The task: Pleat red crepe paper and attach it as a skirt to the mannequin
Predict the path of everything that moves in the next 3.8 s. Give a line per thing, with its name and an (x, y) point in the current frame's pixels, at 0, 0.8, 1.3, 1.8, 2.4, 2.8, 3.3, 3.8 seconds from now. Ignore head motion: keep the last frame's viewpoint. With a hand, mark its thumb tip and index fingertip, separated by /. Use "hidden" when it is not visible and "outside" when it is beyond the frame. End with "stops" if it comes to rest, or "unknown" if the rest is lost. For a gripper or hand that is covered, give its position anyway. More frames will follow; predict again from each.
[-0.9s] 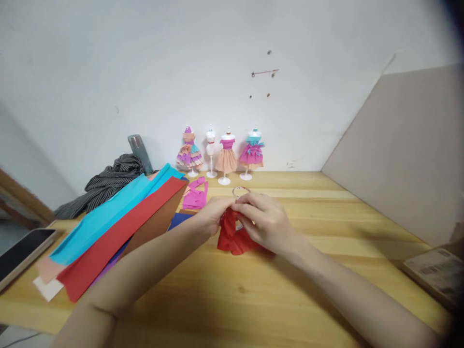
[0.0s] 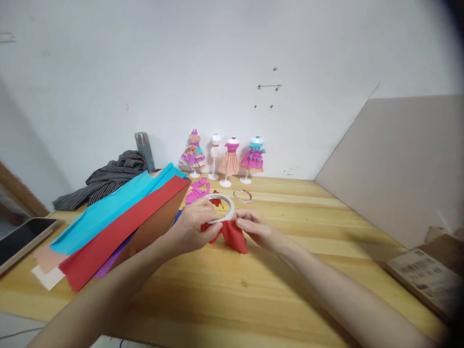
pleated red crepe paper strip: (232, 235) (236, 252) (253, 215) (250, 197) (248, 201) (249, 200) (238, 197) (236, 196)
white tape roll: (218, 208) (222, 225) (237, 190) (240, 185) (238, 183) (238, 185) (235, 187) hidden
left hand: (218, 220)/(217, 233) (223, 238)/(225, 249) (240, 197)/(236, 210) (239, 192)/(243, 196) (238, 191)/(241, 194) (236, 193)/(240, 198) (236, 188)/(229, 195) (236, 177)/(224, 187)
right hand: (235, 221)/(232, 229) (234, 247)/(227, 250) (244, 198)/(247, 210) (246, 191)/(246, 198) (245, 192)/(249, 199) (244, 192)/(256, 199) (236, 193)/(249, 198) (240, 187)/(252, 192)

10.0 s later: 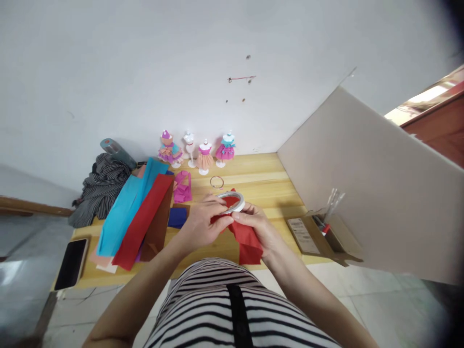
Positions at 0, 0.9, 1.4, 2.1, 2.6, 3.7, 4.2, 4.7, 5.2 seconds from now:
pleated red crepe paper strip: (245, 237) (239, 235) (240, 241) (240, 237) (242, 235) (230, 231) (221, 229) (218, 219) (217, 215)
white tape roll: (228, 203) (217, 203) (216, 207) (217, 211) (219, 212) (217, 212) (214, 213) (215, 201) (217, 198)
left hand: (229, 217)/(227, 222) (226, 218)/(212, 232) (227, 224)/(212, 238) (230, 233)/(215, 243) (232, 235)/(217, 245) (224, 239)/(205, 242) (188, 196)/(206, 200) (208, 210)/(202, 215) (204, 204)/(200, 217)
right hand: (233, 216)/(231, 208) (231, 225)/(228, 226) (227, 229)/(226, 231) (231, 234)/(229, 237) (233, 228)/(236, 234) (226, 225)/(230, 210) (225, 220)/(228, 220) (220, 210)/(226, 211) (221, 206)/(226, 207)

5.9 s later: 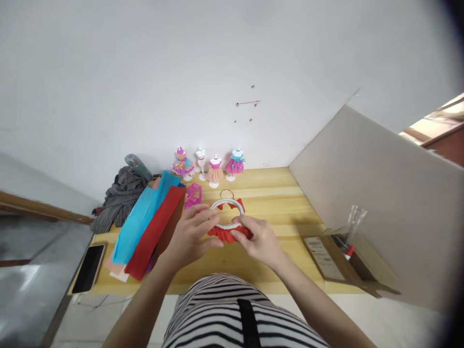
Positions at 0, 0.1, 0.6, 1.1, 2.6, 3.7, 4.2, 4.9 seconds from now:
pleated red crepe paper strip: (227, 235) (230, 237) (235, 236) (237, 240) (244, 243) (243, 247) (243, 243) (242, 239)
white tape roll: (227, 214) (226, 214) (220, 218) (215, 215) (223, 216) stops
left hand: (224, 243)/(226, 220) (227, 251)/(230, 226) (228, 237)/(227, 244) (229, 231)/(224, 242) (233, 234)/(224, 243) (224, 233)/(221, 246) stops
right hand: (232, 230)/(231, 227) (232, 232)/(231, 230) (230, 235)/(226, 230) (236, 229)/(237, 209) (233, 237)/(231, 240) (236, 237)/(233, 241) (240, 233)/(239, 238) (238, 234)/(239, 240)

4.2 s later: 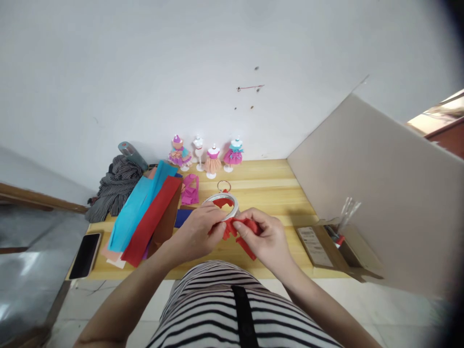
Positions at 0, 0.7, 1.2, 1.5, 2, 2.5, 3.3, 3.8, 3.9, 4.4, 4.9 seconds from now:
left hand: (223, 222)/(219, 237) (223, 222)/(219, 235) (222, 223)/(217, 236) (229, 221)/(213, 232) (225, 217)/(209, 230) (231, 218)/(219, 229) (239, 229)/(224, 231) (230, 222)/(215, 237) (228, 220)/(214, 236) (226, 217)/(219, 228) (228, 220)/(221, 231)
right hand: (236, 222)/(235, 228) (234, 223)/(234, 230) (233, 221)/(243, 228) (230, 221)/(241, 228) (236, 223)/(244, 229) (236, 228)/(232, 231) (235, 223)/(245, 232) (231, 223)/(246, 231) (232, 224)/(244, 230) (237, 222)/(238, 229) (237, 222)/(241, 232)

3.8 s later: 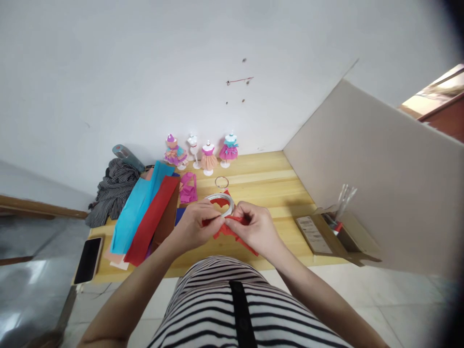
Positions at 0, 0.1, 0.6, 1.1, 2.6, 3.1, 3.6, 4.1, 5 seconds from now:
pleated red crepe paper strip: (231, 229) (231, 229) (234, 219) (235, 222) (236, 227) (241, 236) (235, 221) (230, 209) (234, 228)
white tape roll: (218, 206) (217, 207) (212, 199) (214, 200) (219, 203) (220, 206) (224, 199) (228, 192) (216, 201)
left hand: (224, 218)/(210, 233) (223, 216)/(209, 232) (221, 213)/(215, 225) (222, 217)/(216, 227) (225, 221)/(219, 230) (226, 228)/(220, 233) (173, 196)/(189, 206) (203, 210)/(207, 236) (220, 214)/(210, 228)
right hand: (226, 219)/(241, 226) (226, 220)/(239, 225) (231, 218)/(233, 224) (231, 218)/(236, 227) (230, 218)/(242, 225) (228, 223)/(225, 216) unknown

